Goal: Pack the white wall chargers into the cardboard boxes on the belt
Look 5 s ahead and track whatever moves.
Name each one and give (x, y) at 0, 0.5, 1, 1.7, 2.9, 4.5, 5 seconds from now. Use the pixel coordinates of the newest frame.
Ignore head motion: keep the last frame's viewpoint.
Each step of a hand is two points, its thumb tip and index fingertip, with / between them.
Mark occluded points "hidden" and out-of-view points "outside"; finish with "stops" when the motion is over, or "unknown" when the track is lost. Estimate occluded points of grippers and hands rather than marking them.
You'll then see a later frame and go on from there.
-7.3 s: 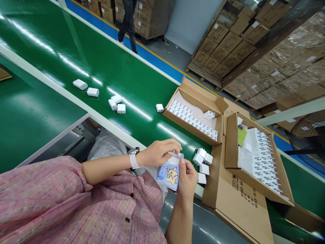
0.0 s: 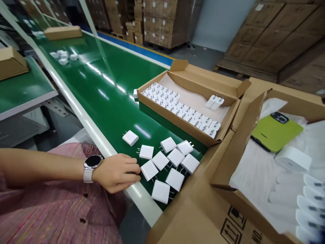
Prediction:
small golden-brown item: hidden hidden hidden hidden hidden (156, 243) outside
left hand: (134, 182)/(142, 187) outside outside unknown

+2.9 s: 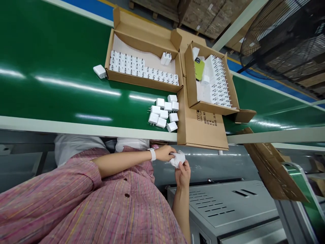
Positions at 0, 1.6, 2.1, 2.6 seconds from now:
right hand: (180, 163)/(180, 160) (186, 158)/(182, 150) (183, 160)/(179, 153) (180, 158)/(176, 153)

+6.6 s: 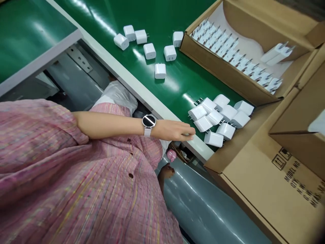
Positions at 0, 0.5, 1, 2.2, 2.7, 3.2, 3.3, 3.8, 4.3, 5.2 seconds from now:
white wall charger: (178, 39) (178, 39) (178, 39) (178, 39) (178, 39) (178, 39) (178, 39) (165, 67) (169, 90) (179, 84)
white wall charger: (121, 41) (121, 41) (121, 41) (121, 41) (121, 41) (121, 41) (121, 41) (167, 83) (185, 83) (197, 84)
left hand: (185, 139)/(189, 144) (173, 94)/(187, 125) (168, 108)/(164, 128) unknown

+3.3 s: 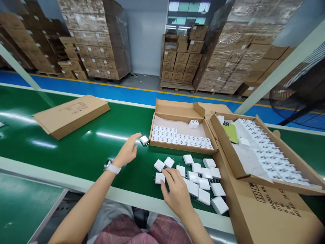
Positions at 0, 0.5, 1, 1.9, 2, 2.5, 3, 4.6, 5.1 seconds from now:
white wall charger: (144, 140) (152, 163) (165, 177) (168, 167) (169, 165) (167, 167) (186, 167) hidden hidden
white wall charger: (160, 178) (163, 177) (174, 171) (181, 164) (176, 165) (168, 165) (183, 153) hidden hidden
closed flat cardboard box: (73, 115) (73, 115) (73, 115) (73, 115) (73, 115) (73, 115) (73, 115) (118, 126) (111, 123)
left hand: (140, 146)/(146, 139) (152, 168)/(155, 152) (168, 186)/(168, 174) (171, 175)/(171, 165) (170, 175)/(170, 164) (154, 149)/(156, 144) (151, 147)/(153, 142) (113, 139)/(108, 141) (128, 139)/(116, 139)
right hand: (168, 184)/(164, 175) (163, 186)/(161, 175) (176, 175)/(174, 167) (189, 167)/(181, 162) (187, 169)/(176, 163) (167, 175)/(167, 163) (194, 147)/(181, 153) (135, 130)/(141, 132) (132, 136)/(141, 128)

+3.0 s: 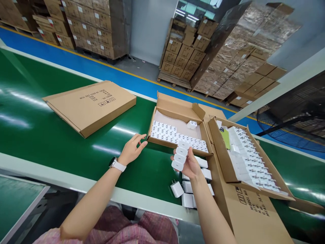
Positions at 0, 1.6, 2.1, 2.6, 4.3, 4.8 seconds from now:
closed flat cardboard box: (91, 106) (94, 114) (86, 110) (80, 114) hidden (198, 233)
left hand: (146, 142)/(148, 136) (101, 127)/(93, 129) (119, 130)/(104, 128) (106, 121)/(88, 123) unknown
right hand: (189, 147)/(174, 150) (128, 120)/(134, 123) (124, 126)/(133, 119) (135, 130)/(138, 126) unknown

